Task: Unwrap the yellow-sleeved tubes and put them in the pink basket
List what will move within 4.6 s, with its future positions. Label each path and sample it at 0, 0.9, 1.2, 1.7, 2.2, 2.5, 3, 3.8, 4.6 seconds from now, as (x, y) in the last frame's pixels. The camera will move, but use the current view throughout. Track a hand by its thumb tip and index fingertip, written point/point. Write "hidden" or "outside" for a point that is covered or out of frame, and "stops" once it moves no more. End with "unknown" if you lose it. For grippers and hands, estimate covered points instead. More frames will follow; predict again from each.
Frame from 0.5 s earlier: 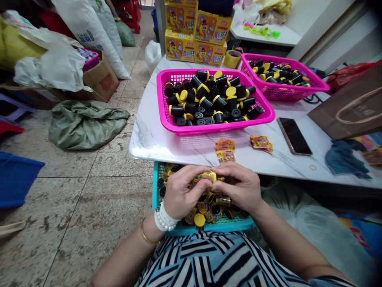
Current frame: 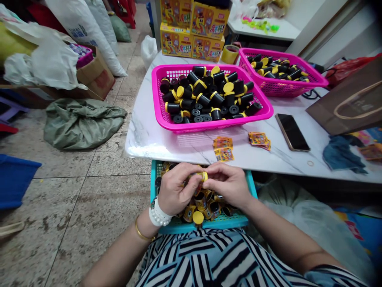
yellow-sleeved tube with yellow cap: (200, 177) (196, 185) (198, 186) (196, 182) (197, 191) (201, 182) (204, 184) (210, 193) (197, 196)
left hand: (200, 177)/(204, 174) (199, 178)/(201, 183) (196, 179)/(200, 188) (198, 181)/(197, 180) (203, 190)/(199, 189) (197, 185)/(197, 180) (204, 185)/(201, 182) (216, 202)/(214, 186) (195, 188)/(200, 191)
right hand: (201, 186)/(204, 177) (202, 193)/(199, 183) (206, 190)/(204, 188) (202, 191)/(203, 181) (202, 197)/(203, 188) (202, 191)/(201, 175) (216, 183)/(211, 175) (220, 178)/(213, 177) (204, 204)/(201, 195)

